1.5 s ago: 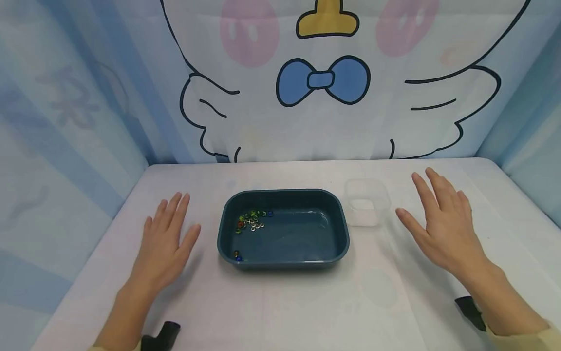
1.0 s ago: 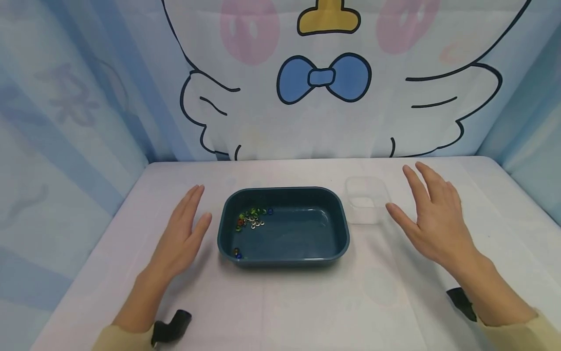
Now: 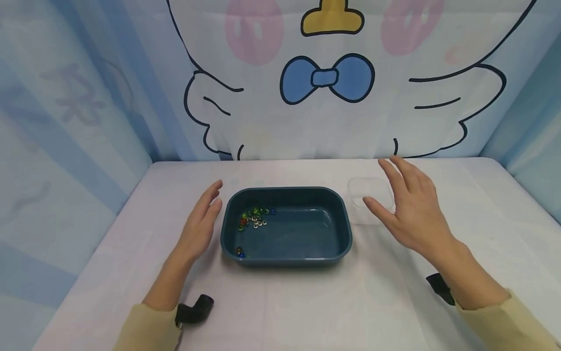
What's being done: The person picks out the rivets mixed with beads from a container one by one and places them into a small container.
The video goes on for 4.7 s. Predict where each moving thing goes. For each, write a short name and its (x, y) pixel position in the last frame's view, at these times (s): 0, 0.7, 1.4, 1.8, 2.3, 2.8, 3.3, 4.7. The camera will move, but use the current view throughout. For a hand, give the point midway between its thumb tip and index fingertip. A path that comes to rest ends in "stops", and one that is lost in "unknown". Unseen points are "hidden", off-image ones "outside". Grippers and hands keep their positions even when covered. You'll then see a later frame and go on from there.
left hand: (224, 188) (228, 186) (236, 191) stops
right hand: (374, 181) (359, 172) (341, 171) (332, 169) (324, 166) (314, 162) (298, 160) (260, 172)

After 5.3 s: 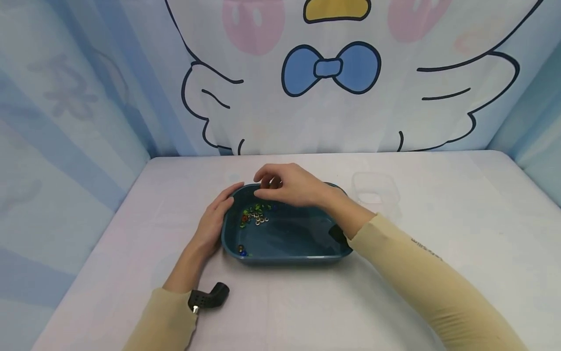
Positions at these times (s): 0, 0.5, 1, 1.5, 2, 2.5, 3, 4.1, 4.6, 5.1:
right hand: (258, 188) (260, 202) (265, 209) (267, 216) (267, 219) (268, 221) (269, 223) (277, 221) (275, 218) (271, 216)

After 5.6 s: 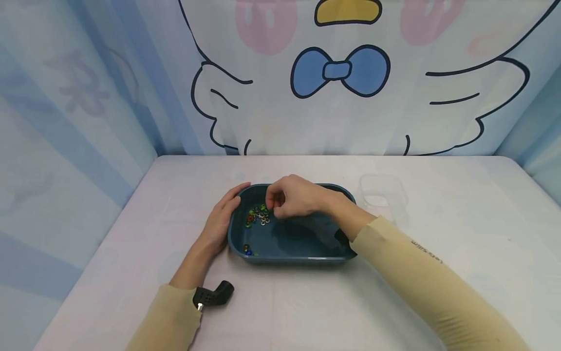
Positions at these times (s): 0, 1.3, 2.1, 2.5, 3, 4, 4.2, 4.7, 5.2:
small silver rivet: (273, 212) (299, 187) (344, 179) (363, 179) (373, 188) (373, 213) stops
right hand: (276, 210) (301, 188) (348, 181) (365, 181) (374, 189) (364, 175) (358, 173) (342, 171) (323, 166)

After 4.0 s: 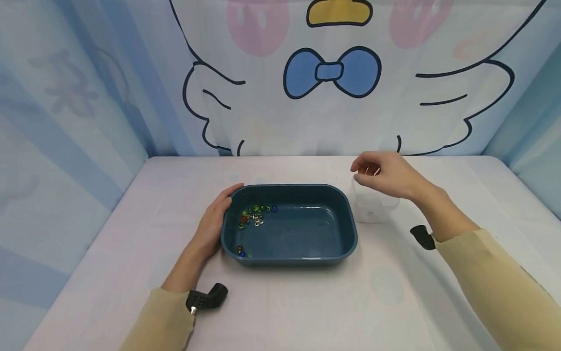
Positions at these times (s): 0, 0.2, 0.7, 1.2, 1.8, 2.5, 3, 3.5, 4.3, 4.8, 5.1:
right hand: (356, 175) (350, 174) (335, 171) (316, 166) (296, 171) (274, 184) (262, 201) (261, 208) (265, 217) stops

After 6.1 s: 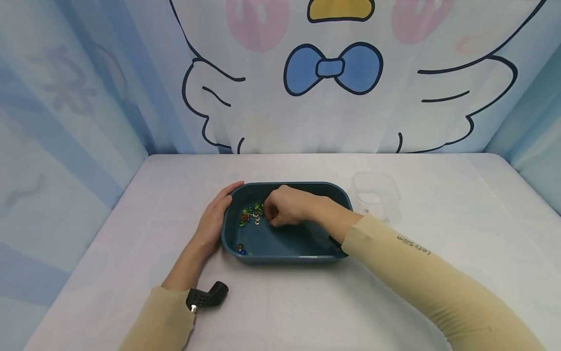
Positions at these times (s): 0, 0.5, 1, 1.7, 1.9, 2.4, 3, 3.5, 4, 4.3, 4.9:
small silver rivet: (268, 222) (275, 223) (274, 223) (272, 215) (268, 214) (267, 204) (294, 179) (324, 170) (361, 167) (368, 173) (369, 183)
right hand: (272, 222) (277, 221) (277, 221) (274, 214) (272, 213) (272, 203) (298, 179) (329, 172) (363, 170) (370, 176) (371, 184)

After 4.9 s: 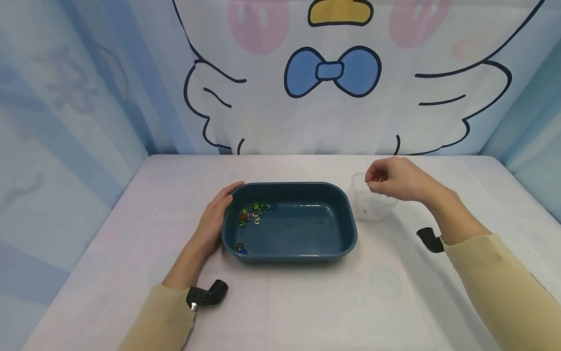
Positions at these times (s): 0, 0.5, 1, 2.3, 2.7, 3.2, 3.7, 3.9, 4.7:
small silver rivet: (367, 183) (366, 206) (366, 206) hidden hidden hidden hidden hidden hidden
right hand: (369, 185) (367, 179) (361, 172) (309, 167) (296, 173) (285, 177) (270, 188) (265, 193) (261, 209)

